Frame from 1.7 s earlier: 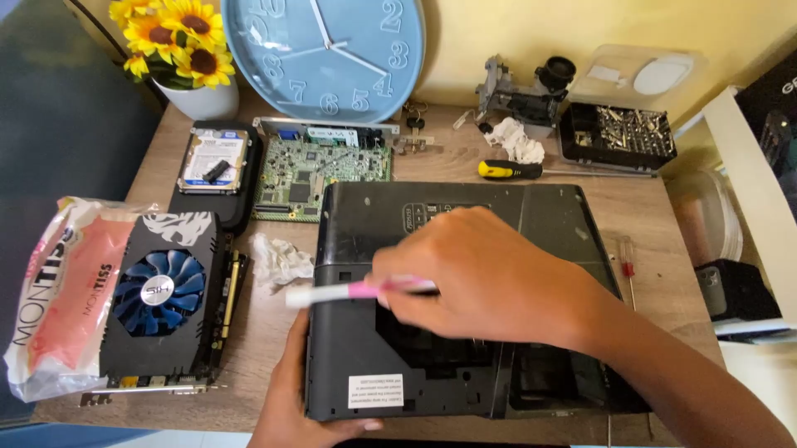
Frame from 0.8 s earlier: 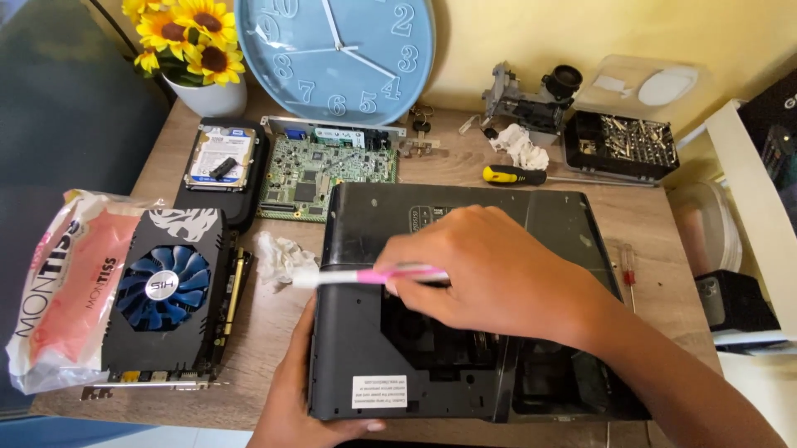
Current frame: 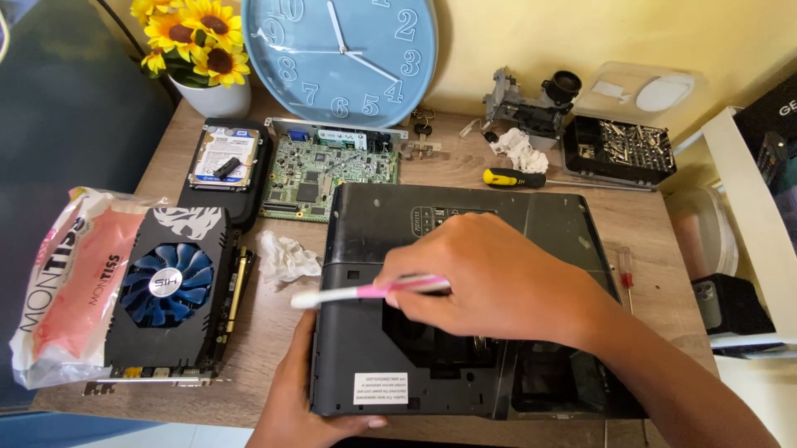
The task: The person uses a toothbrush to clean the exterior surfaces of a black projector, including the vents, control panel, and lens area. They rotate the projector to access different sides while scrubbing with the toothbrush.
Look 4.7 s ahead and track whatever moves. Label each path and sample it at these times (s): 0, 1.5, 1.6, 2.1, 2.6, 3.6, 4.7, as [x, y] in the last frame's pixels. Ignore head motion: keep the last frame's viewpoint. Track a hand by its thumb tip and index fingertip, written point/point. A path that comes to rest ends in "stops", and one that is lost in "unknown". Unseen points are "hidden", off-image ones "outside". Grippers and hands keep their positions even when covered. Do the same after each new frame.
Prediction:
pink and white toothbrush: [371, 291] [368, 337] [371, 343] [371, 346] [371, 342] [404, 386] [505, 399]
right hand: [392, 297]/[379, 299] [391, 336]/[373, 341] [396, 346]/[380, 351] [396, 347]/[374, 354] [394, 344]/[379, 349] [438, 386]/[412, 392] [545, 405]/[532, 405]

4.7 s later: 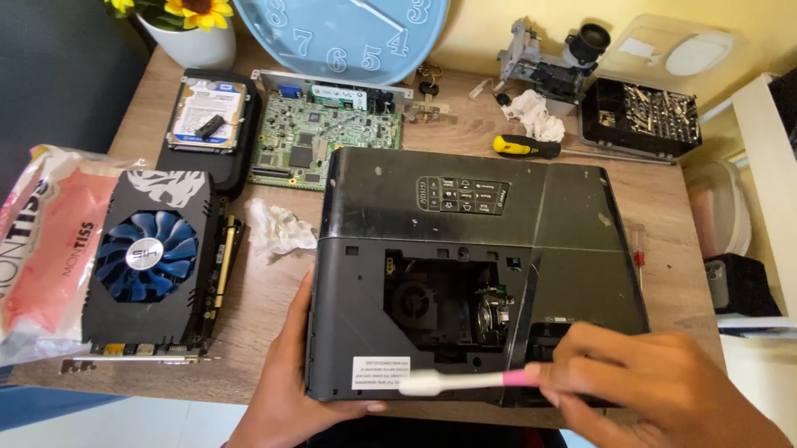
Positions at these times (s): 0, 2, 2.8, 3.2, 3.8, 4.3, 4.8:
black projector: [473, 276] [472, 266] [471, 259] [486, 256] [532, 211] [540, 192] [541, 218]
pink and white toothbrush: [511, 378] [572, 438] [606, 446] [736, 320] outside outside [467, 307]
left hand: [382, 398]/[310, 264] [375, 386]/[304, 255] [370, 381]/[321, 285] [386, 368]/[319, 258] [415, 274]/[340, 131] [423, 273]/[356, 112] [421, 289]/[316, 120]
right hand: [555, 387]/[539, 386] [681, 405]/[694, 429] outside/[621, 388] [632, 352]/[672, 267] [716, 186]/[772, 264] [775, 187]/outside [477, 360]/[485, 317]

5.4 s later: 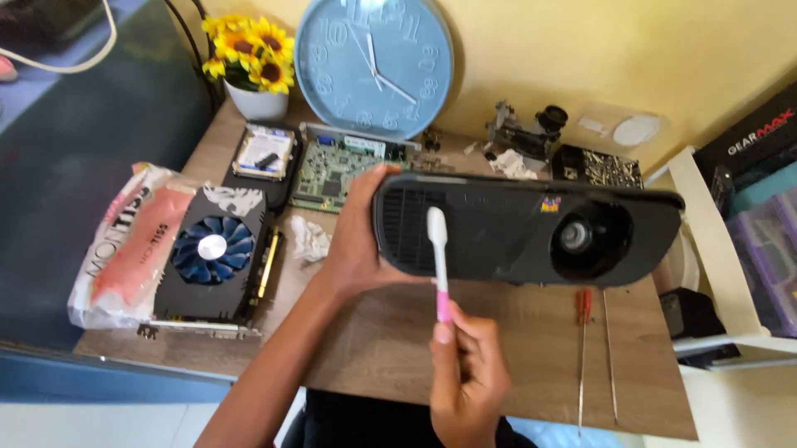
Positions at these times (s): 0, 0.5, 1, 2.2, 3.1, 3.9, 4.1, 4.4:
black projector: [523, 229] [530, 211] [529, 225] [520, 228] [523, 212] [516, 233] stops
pink and white toothbrush: [442, 296] [462, 272] [504, 297] [541, 323] [526, 313] [494, 311] [488, 311] [497, 318]
left hand: [436, 276]/[387, 166] [442, 264]/[392, 148] [435, 278]/[393, 169] [441, 285]/[388, 165] [422, 235]/[390, 156] [430, 270]/[391, 171] [424, 268]/[388, 172] [422, 261]/[386, 178]
right hand: [444, 329]/[441, 312] [463, 302]/[461, 282] [499, 335]/[514, 307] [516, 400]/[542, 356] [541, 341]/[539, 323] [506, 339]/[476, 353] [505, 334]/[474, 352] [511, 346]/[478, 356]

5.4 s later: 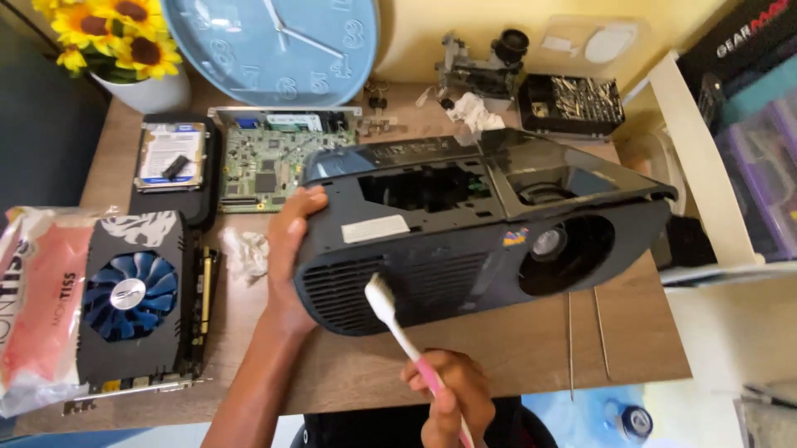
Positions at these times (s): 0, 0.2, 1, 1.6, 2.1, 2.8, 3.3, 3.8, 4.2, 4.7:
pink and white toothbrush: [423, 365] [460, 342] [478, 346] [480, 344] [445, 350] [463, 342] [432, 331] [416, 334] [428, 326] [487, 304]
left hand: [332, 266]/[299, 223] [350, 281]/[301, 224] [358, 285]/[299, 223] [359, 282]/[304, 221] [359, 288]/[304, 223] [368, 287]/[306, 220] [386, 295]/[299, 192] stops
right hand: [456, 395]/[423, 385] [470, 376]/[443, 371] [487, 378]/[457, 376] [489, 379]/[452, 368] [473, 379]/[440, 371] [480, 374]/[448, 369] [447, 369]/[418, 368] [430, 367]/[405, 340] [446, 359]/[408, 340] [487, 344]/[450, 324]

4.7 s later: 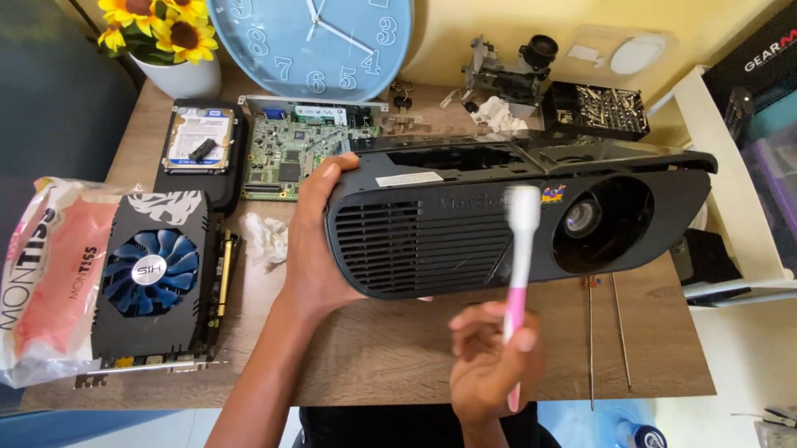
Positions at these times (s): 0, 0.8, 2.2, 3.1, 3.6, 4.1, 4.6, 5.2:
pink and white toothbrush: [517, 296] [507, 335] [479, 302] [464, 302] [449, 304] [429, 313] [410, 328] [407, 344]
right hand: [517, 337]/[476, 316] [520, 369]/[482, 351] [506, 337]/[457, 339] [472, 339]/[429, 347] [460, 341]/[416, 346] [446, 347]/[402, 346] [442, 357]/[398, 356] [438, 367]/[396, 373]

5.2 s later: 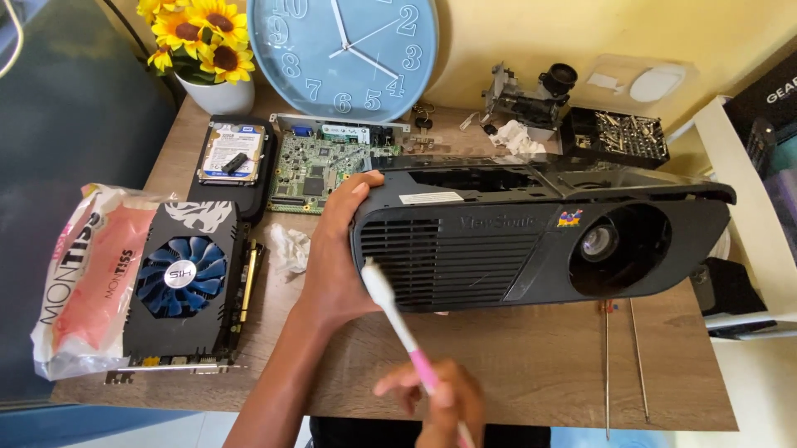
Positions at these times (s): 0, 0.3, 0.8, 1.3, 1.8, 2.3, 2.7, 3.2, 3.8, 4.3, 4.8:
black projector: [538, 234] [535, 232] [536, 232] [537, 231] [531, 238] [535, 267] [533, 272] [525, 276] [510, 285] stops
pink and white toothbrush: [420, 360] [446, 363] [464, 362] [440, 365] [516, 381] [623, 422] [600, 404] [603, 402] [754, 405] [686, 374] [681, 369]
left hand: [420, 285]/[367, 186] [423, 286]/[366, 185] [425, 290]/[369, 183] [425, 296]/[370, 180] [429, 306]/[368, 185] [420, 345]/[394, 241] [426, 349]/[400, 258] [423, 352]/[392, 256] [417, 377]/[394, 303] [405, 399]/[404, 323] [419, 437]/[412, 318]
right hand: [450, 383]/[409, 388] [467, 392]/[437, 385] [479, 393]/[439, 384] [457, 422]/[412, 387] [530, 422]/[496, 404] outside/[578, 438] [631, 428]/[576, 416] [637, 424]/[587, 428] [784, 444]/[718, 406] [719, 406]/[661, 392] [710, 399]/[659, 396]

